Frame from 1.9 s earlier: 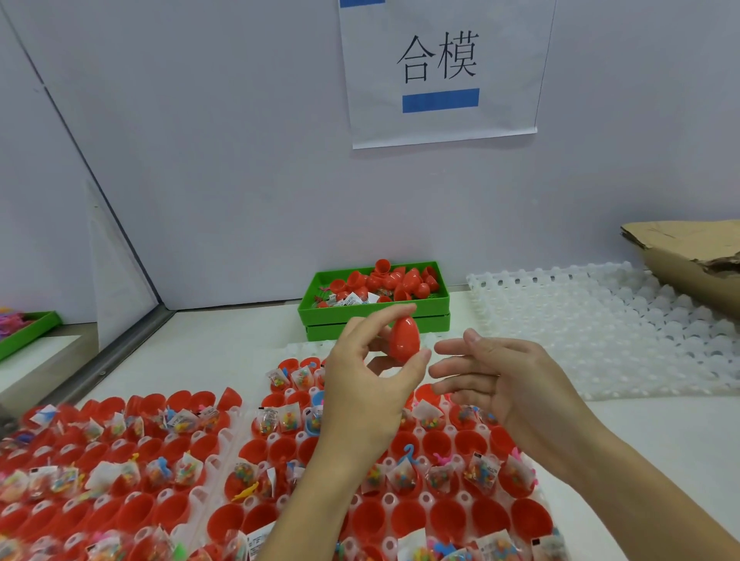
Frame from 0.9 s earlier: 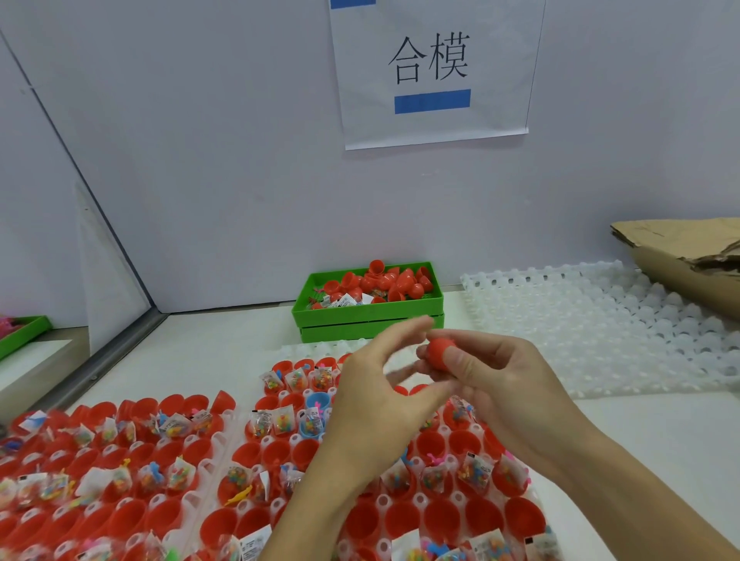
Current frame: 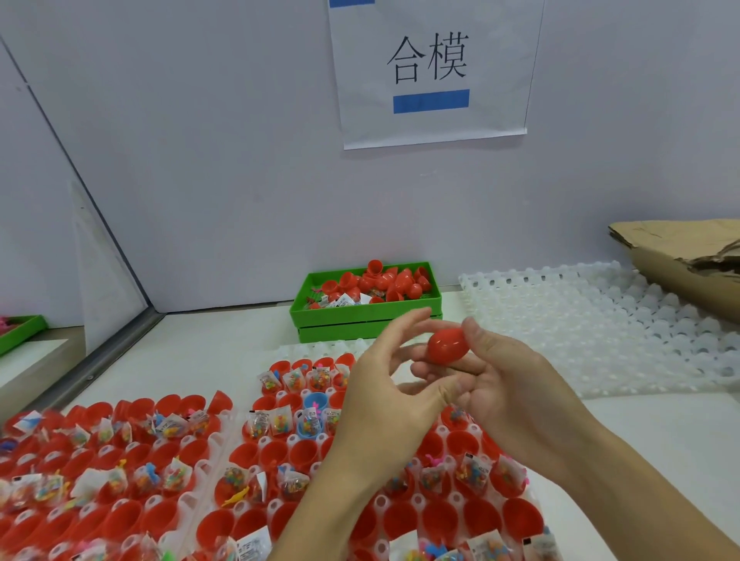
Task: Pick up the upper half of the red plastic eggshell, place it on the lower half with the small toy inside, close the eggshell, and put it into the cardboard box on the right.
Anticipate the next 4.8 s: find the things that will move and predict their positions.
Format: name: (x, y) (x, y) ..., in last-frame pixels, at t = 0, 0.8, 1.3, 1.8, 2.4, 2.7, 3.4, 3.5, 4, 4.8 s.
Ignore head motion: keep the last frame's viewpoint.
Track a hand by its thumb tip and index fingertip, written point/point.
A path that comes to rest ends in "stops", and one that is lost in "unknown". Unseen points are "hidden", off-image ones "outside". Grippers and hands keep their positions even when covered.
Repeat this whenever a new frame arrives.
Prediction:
red plastic egg: (447, 345) (444, 329) (667, 220) outside hidden hidden hidden hidden hidden hidden
red hinged plastic eggshell: (343, 370) (343, 370) (343, 370) (343, 370) (343, 370) (343, 370) (344, 370) (343, 371) (381, 340) (459, 333)
small toy in clear packet: (340, 376) (340, 376) (340, 376) (340, 376) (340, 376) (340, 376) (342, 375) (342, 376) (386, 334) (447, 335)
left hand: (472, 374)/(439, 308) (459, 375)/(411, 316) (470, 359)/(424, 316) (421, 372)/(424, 367) (367, 353)/(377, 362) (321, 337)/(325, 335) (346, 357)/(353, 354) (346, 352)/(351, 355) (378, 314)/(385, 324) (429, 289)/(432, 292)
right hand: (462, 320)/(419, 332) (420, 337)/(428, 319) (650, 227)/(624, 216) (580, 250)/(556, 243) (491, 352)/(470, 345) (481, 353)/(460, 350) (479, 352)/(458, 352) (479, 353)/(456, 353) (471, 346)/(453, 343) (478, 336)/(464, 321)

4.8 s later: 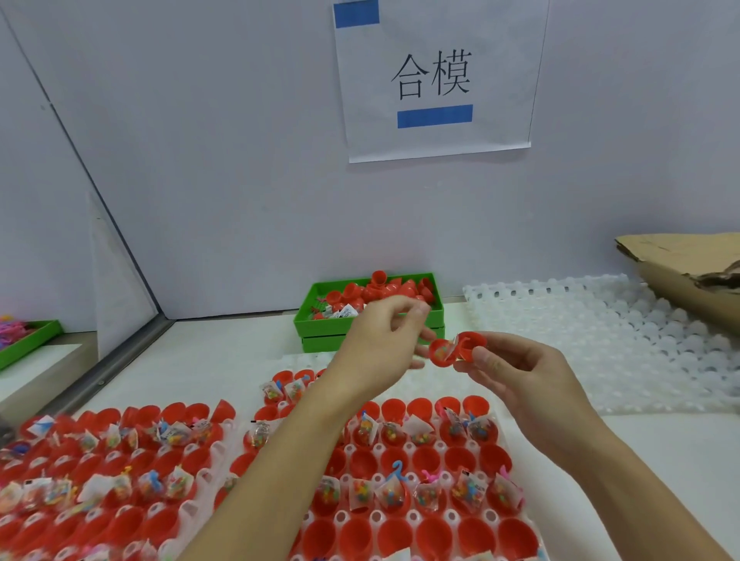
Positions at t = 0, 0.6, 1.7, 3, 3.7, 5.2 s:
red hinged plastic eggshell: (457, 349) (428, 357) (428, 367) (443, 385) (442, 384) (432, 371)
small toy in clear packet: (445, 350) (415, 360) (412, 365) (424, 379) (435, 376) hidden
left hand: (428, 304)/(432, 307) (426, 365)/(423, 350) (405, 361)/(411, 364) (426, 383)/(431, 383) (431, 381)/(431, 378) (421, 375)/(412, 346)
right hand: (476, 352)/(463, 336) (435, 371)/(439, 346) (431, 383)/(431, 349) (431, 381)/(424, 370) (439, 376)/(433, 378) (425, 388)/(422, 353)

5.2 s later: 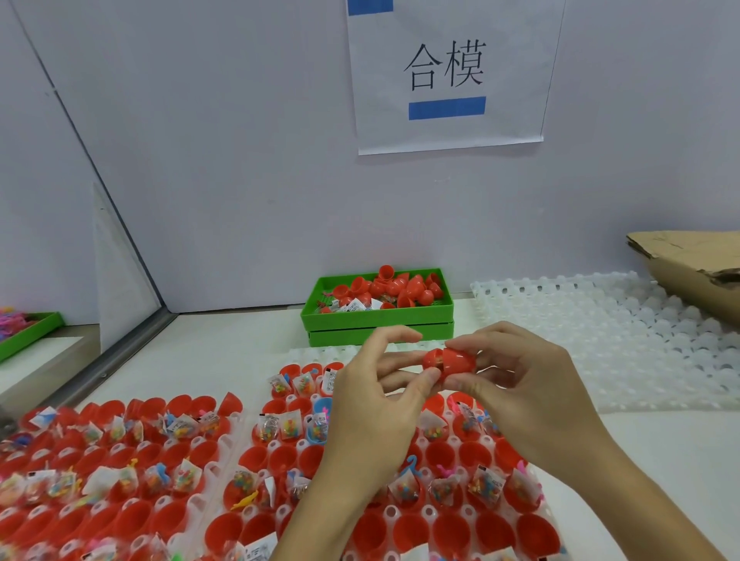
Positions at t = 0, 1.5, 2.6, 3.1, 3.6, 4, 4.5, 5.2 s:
red hinged plastic eggshell: (449, 364) (441, 368) (441, 375) (442, 376) (445, 370) (443, 371) (442, 376) (434, 374)
left hand: (438, 367)/(429, 338) (433, 382)/(439, 343) (430, 385)/(439, 357) (437, 387)/(442, 360) (443, 384)/(443, 353) (441, 383)/(440, 354) (438, 388)/(443, 363) (410, 382)/(430, 369)
right hand: (441, 382)/(439, 346) (444, 395)/(443, 359) (454, 381)/(437, 360) (453, 383)/(438, 362) (444, 383)/(438, 349) (444, 386)/(443, 361) (442, 390)/(440, 367) (436, 385)/(429, 353)

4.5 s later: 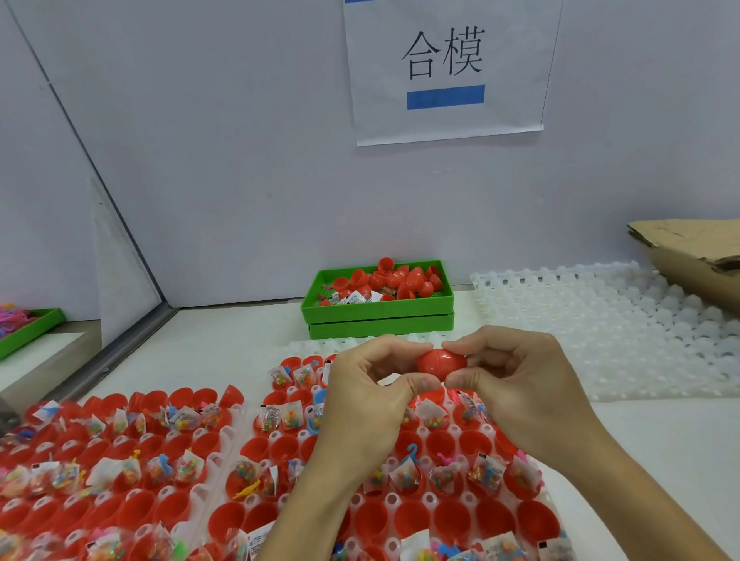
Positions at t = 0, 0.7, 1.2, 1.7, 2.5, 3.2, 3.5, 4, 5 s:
red hinged plastic eggshell: (442, 364) (434, 363) (438, 360) (437, 353) (429, 355) (438, 386) (436, 359) (437, 364) (437, 356)
left hand: (437, 376)/(442, 351) (410, 371)/(430, 358) (420, 366)/(440, 335) (447, 370)/(432, 322) (440, 370)/(440, 324) (422, 394)/(455, 359) (463, 378)/(439, 328) (460, 379)/(442, 327) (449, 372)/(436, 341)
right hand: (441, 379)/(440, 355) (436, 374)/(428, 342) (454, 350)/(435, 338) (444, 354)/(415, 340) (440, 350)/(407, 344) (436, 375)/(402, 374) (440, 361)/(414, 344) (428, 364)/(413, 346) (443, 356)/(435, 343)

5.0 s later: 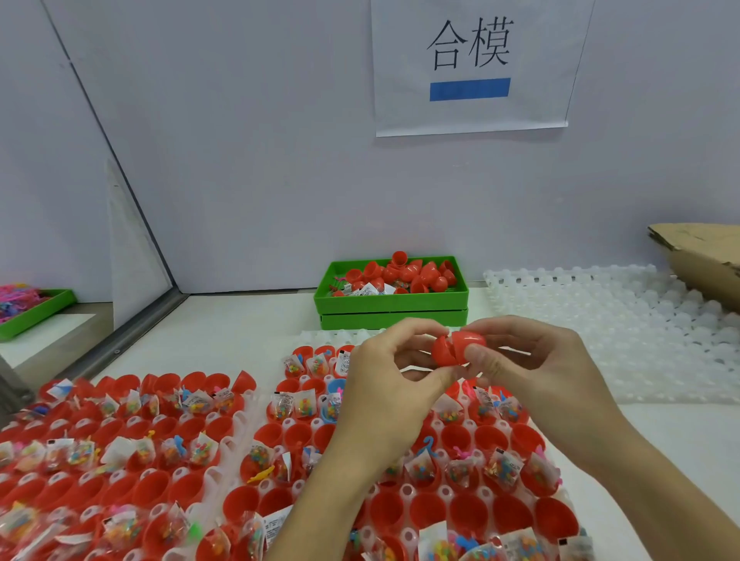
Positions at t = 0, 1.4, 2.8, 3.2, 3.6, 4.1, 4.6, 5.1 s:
red hinged plastic eggshell: (459, 349) (468, 357) (463, 364) (464, 365) (464, 368) (464, 373) (453, 369) (470, 365)
left hand: (470, 366)/(459, 334) (479, 376)/(469, 341) (472, 380)/(464, 346) (472, 383)/(464, 351) (475, 387)/(464, 356) (478, 395)/(472, 367) (434, 380)/(467, 343) (450, 376)/(477, 340)
right hand: (467, 349)/(458, 336) (469, 364)/(469, 348) (466, 370)/(462, 363) (469, 375)/(465, 364) (468, 381)/(464, 363) (469, 381)/(463, 372) (462, 373)/(443, 360) (484, 358)/(434, 354)

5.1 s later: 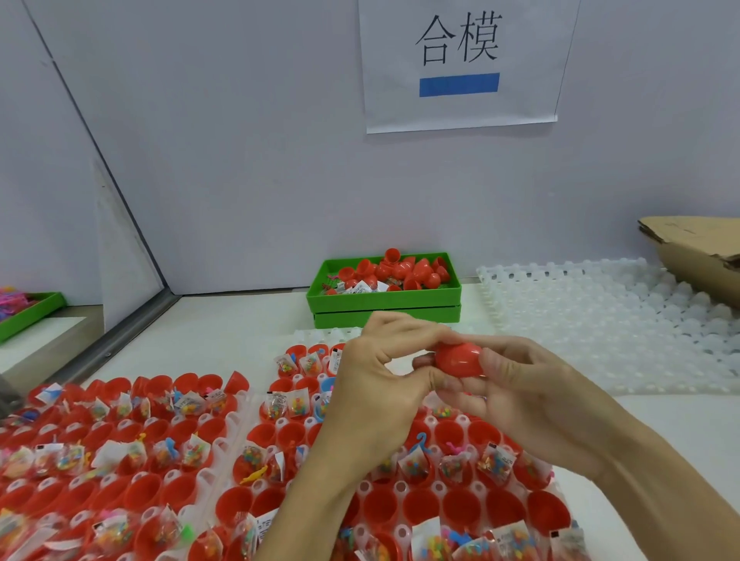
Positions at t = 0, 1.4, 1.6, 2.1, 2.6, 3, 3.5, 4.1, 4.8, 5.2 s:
red hinged plastic eggshell: (460, 360) (447, 340) (437, 338) (399, 252) (341, 246) (338, 255) (375, 220) (402, 260) hidden hidden
left hand: (441, 371)/(467, 335) (445, 351)/(441, 327) (440, 350)/(429, 326) (404, 272)/(396, 233) (334, 240)/(340, 251) (341, 255)/(322, 266) (345, 222)/(356, 236) (376, 297)/(383, 306) (335, 331)/(341, 344) (362, 367)/(361, 364)
right hand: (473, 353)/(425, 350) (470, 321)/(428, 341) (460, 333)/(445, 323) (405, 234)/(407, 236) (341, 245)/(345, 251) (347, 257)/(358, 263) (381, 225)/(384, 225) (458, 259)/(437, 246) (520, 352)/(497, 336) (522, 360)/(500, 344)

